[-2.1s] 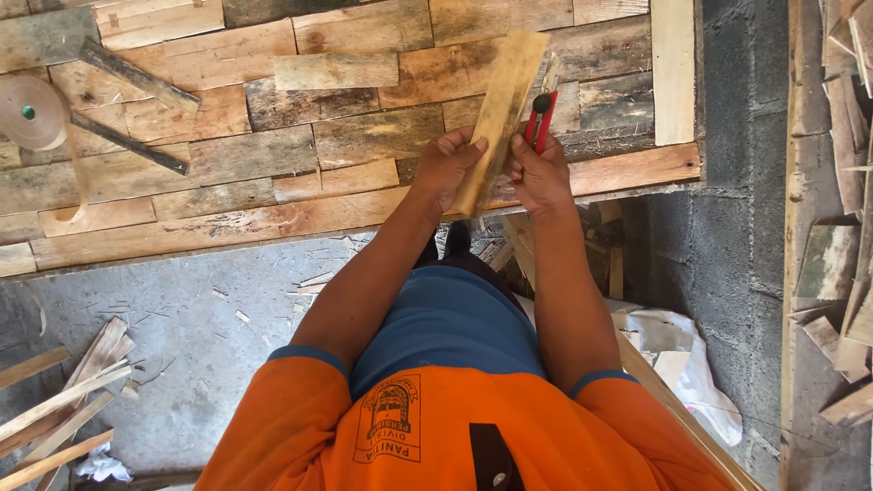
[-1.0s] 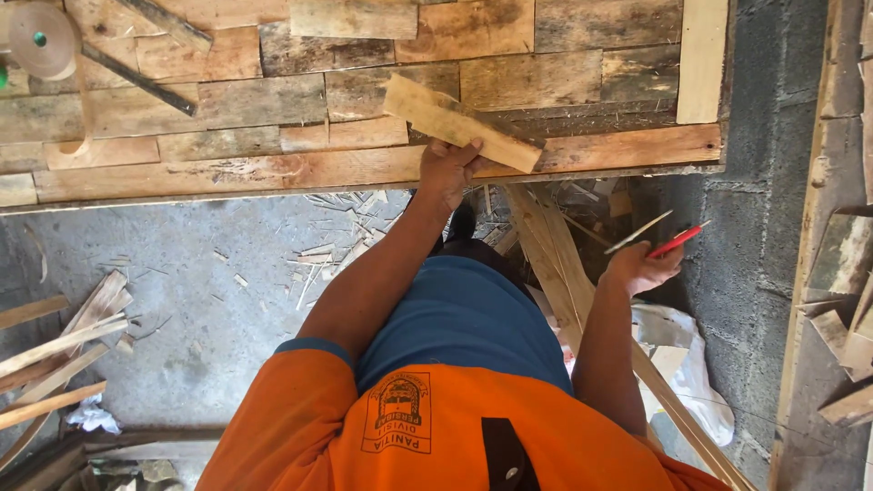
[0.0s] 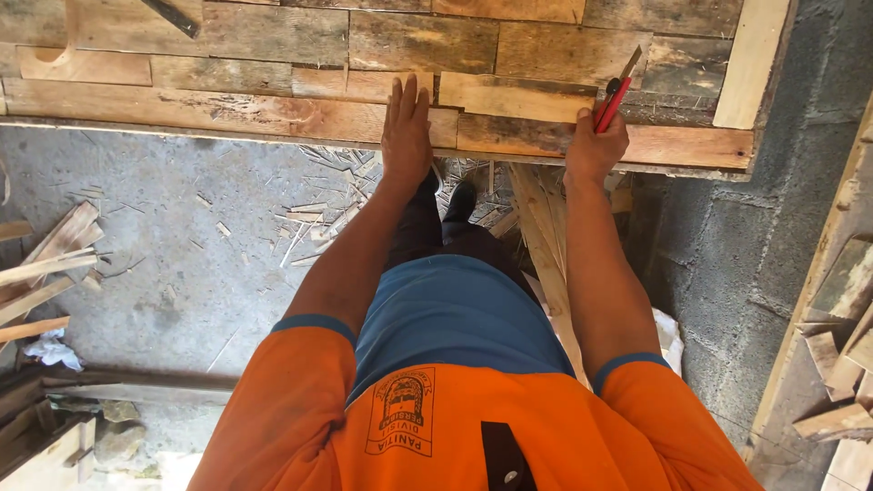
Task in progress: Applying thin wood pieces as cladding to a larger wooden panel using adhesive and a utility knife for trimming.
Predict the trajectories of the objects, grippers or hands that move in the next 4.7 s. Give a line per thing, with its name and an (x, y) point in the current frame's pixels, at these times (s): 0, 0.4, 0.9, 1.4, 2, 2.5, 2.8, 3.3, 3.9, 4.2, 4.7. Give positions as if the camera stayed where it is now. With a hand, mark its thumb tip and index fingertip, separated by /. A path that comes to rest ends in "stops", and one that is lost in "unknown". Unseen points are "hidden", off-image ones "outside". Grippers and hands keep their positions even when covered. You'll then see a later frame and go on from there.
red utility knife: (615, 98) (608, 87) (600, 86) (588, 85) (585, 87) (586, 85) (610, 91) (583, 97) (581, 96) (583, 94) (592, 98)
left hand: (424, 121)/(423, 93) (426, 123)/(424, 79) (413, 126)/(432, 85) (422, 122)/(434, 87) (425, 122)/(436, 88) (427, 121)/(436, 87) (427, 121)/(435, 86) (426, 124)/(436, 85) (449, 130)/(454, 89) (485, 160)/(489, 115) (482, 160)/(488, 116)

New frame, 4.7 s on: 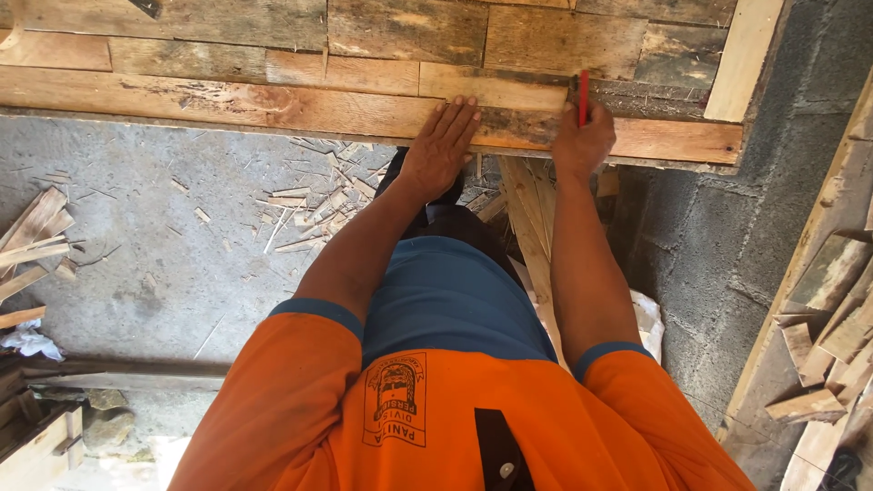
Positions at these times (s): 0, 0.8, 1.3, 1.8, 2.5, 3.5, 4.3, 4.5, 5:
red utility knife: (582, 97) (563, 169) (427, 123) (404, 109) (405, 109) (407, 109) (440, 169) (454, 176) (455, 175)
left hand: (471, 158)/(478, 113) (371, 120)/(326, 70) (320, 102)/(277, 71) (321, 107)/(277, 73) (318, 111)/(286, 77) (228, 81)/(182, 55) (343, 74)/(328, 68) (339, 68)/(330, 65) (328, 56)/(324, 55)
right hand: (568, 107)/(576, 108) (550, 176)/(558, 175) (446, 141)/(439, 109) (433, 144)/(415, 96) (435, 144)/(416, 97) (431, 137)/(416, 96) (445, 190)/(448, 162) (456, 196)/(464, 172) (459, 194)/(465, 171)

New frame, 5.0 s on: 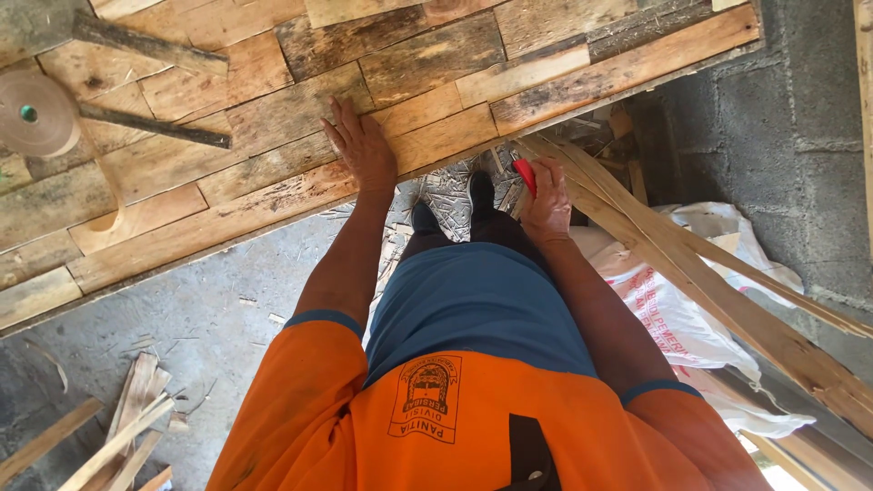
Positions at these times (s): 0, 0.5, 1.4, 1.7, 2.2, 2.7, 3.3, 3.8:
red utility knife: (522, 170) (522, 165) (625, 166) (630, 158) (634, 144) (627, 143) (620, 147) (625, 139)
short beige wood slat: (357, 8) (357, 8) (357, 8) (357, 8) outside outside outside outside
left hand: (372, 120)/(368, 120) (434, 151)/(430, 150) (437, 174)/(429, 160) (397, 128)/(385, 118) (350, 30)/outside (349, 16)/outside (344, 13)/outside outside
right hand: (532, 186)/(531, 163) (523, 179)/(524, 153) (605, 184)/(617, 171) (615, 176)/(622, 164) (626, 161)/(628, 148) (619, 157)/(621, 146) stops

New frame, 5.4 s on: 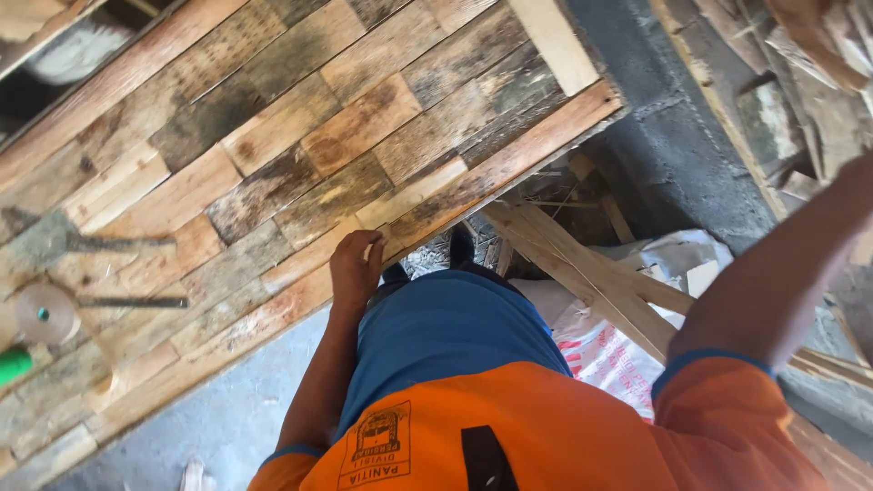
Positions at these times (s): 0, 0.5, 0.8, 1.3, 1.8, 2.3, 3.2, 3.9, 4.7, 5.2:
red utility knife: hidden hidden hidden (669, 128) (642, 130) (643, 137) (559, 151) (530, 164) (493, 153) (485, 147)
left hand: (382, 239)/(377, 238) (396, 248)/(391, 247) (396, 254)/(392, 252) (387, 266)/(379, 261) (395, 282)/(363, 256) (413, 275)/(392, 242) (435, 272)/(422, 238) (438, 271)/(422, 238) (453, 244)/(433, 209) (450, 246)/(433, 211)

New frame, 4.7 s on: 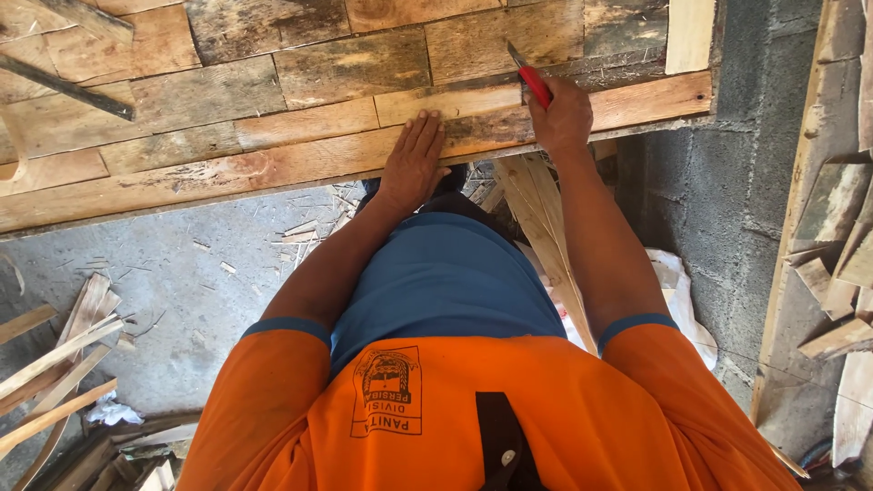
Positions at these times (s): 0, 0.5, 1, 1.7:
right hand: (528, 96)/(540, 91) (511, 92)/(529, 89) stops

